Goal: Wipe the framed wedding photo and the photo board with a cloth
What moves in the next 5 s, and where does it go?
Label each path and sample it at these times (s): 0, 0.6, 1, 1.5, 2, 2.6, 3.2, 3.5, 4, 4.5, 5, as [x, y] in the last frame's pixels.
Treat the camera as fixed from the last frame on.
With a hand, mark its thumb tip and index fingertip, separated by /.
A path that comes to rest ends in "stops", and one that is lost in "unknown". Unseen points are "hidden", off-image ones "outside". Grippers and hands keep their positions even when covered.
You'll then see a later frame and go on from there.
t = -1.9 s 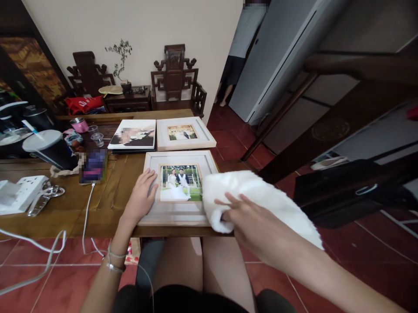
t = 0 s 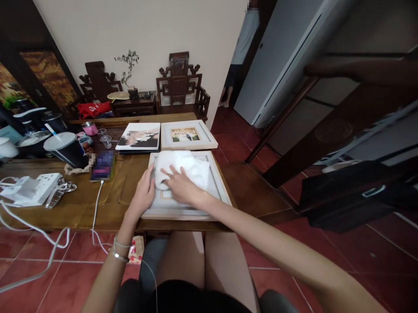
white fluffy cloth: [182, 170] [186, 151] [184, 181] [190, 167] [195, 186] [195, 154] [205, 199] [207, 153] [228, 195] [219, 158] [221, 186]
left hand: [154, 179]/[156, 165] [155, 179]/[160, 169] [156, 178]/[158, 167] [159, 182]/[164, 174] stops
right hand: [177, 190]/[163, 188] [183, 165]/[170, 165] [184, 201]/[170, 204] [183, 181]/[174, 181] [192, 206]/[179, 207] [189, 170]/[179, 167] [208, 215]/[191, 221] [198, 169]/[188, 165] [229, 215]/[213, 220] [210, 173]/[205, 174] [218, 203]/[201, 201]

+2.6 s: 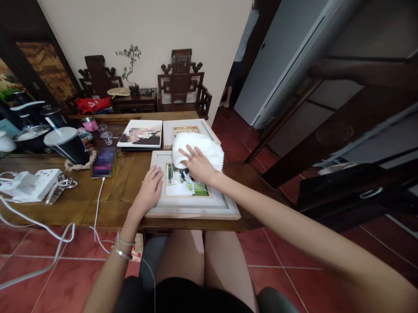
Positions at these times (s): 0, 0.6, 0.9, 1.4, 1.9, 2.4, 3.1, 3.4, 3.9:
white fluffy cloth: [198, 152] [210, 197] [210, 152] [232, 193] [222, 157] [226, 184] [213, 198] [211, 170] [194, 185]
right hand: [192, 169]/[181, 165] [212, 214]/[194, 219] [200, 167]/[190, 163] [233, 214]/[217, 219] [213, 172]/[207, 172] [222, 202]/[205, 200] [227, 221]/[206, 231] [209, 185]/[190, 183] [195, 205]/[175, 207]

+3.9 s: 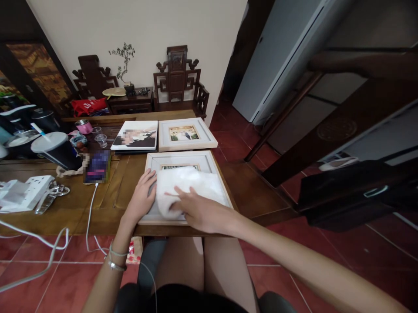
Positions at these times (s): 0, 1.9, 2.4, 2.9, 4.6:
white fluffy cloth: [189, 190] [209, 196] stops
framed garden wedding photo: [182, 183] [166, 126] [183, 125] stops
left hand: [156, 185]/[160, 177] [127, 134]/[133, 135] unknown
right hand: [190, 212]/[170, 214] [231, 127]/[220, 141] [211, 130]/[213, 133] [218, 149]/[222, 153] [240, 210]/[258, 218]

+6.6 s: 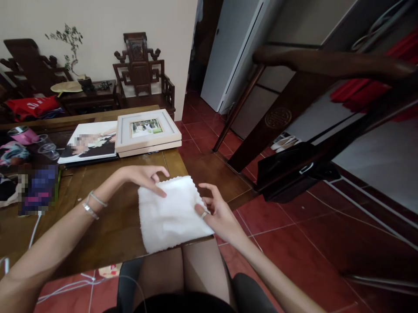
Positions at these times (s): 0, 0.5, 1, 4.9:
wedding couple portrait photo board: [91, 141] [91, 141] [91, 141] [141, 229]
left hand: [165, 200]/[169, 182] [156, 208]/[163, 185] [151, 201]/[154, 180] [106, 205]/[102, 213]
right hand: [196, 207]/[199, 189] [186, 192]/[190, 177] [184, 188]/[188, 170] unknown

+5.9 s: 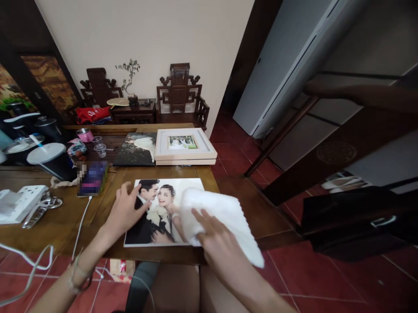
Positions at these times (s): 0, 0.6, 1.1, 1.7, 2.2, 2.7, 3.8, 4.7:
white fluffy cloth: [221, 222] [215, 202] [211, 186] [198, 217] [198, 182] [204, 199] [200, 185] [198, 180]
left hand: [151, 204]/[145, 186] [155, 221]/[148, 197] [154, 218]/[153, 197] [154, 216]/[150, 197] [152, 207]/[154, 194] [151, 204]/[151, 190] stops

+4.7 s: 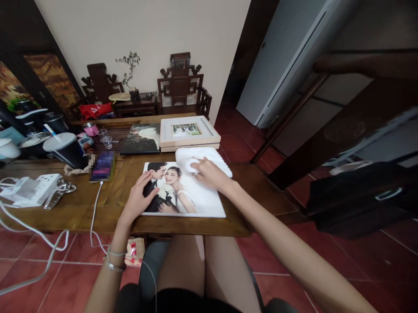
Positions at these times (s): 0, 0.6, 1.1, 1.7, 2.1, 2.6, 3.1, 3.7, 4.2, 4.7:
white fluffy cloth: [202, 163] [214, 202] [206, 174] [204, 166] [214, 203] [210, 174] [210, 210] [204, 169] [212, 189] [195, 185]
right hand: [199, 174]/[191, 176] [216, 226]/[207, 234] [203, 196]/[196, 199] [199, 181]/[191, 181] [211, 231]/[204, 238] [206, 189]/[197, 191] [205, 238]/[198, 243] [198, 187]/[190, 188] [213, 212]/[203, 217] [186, 209]/[176, 208]

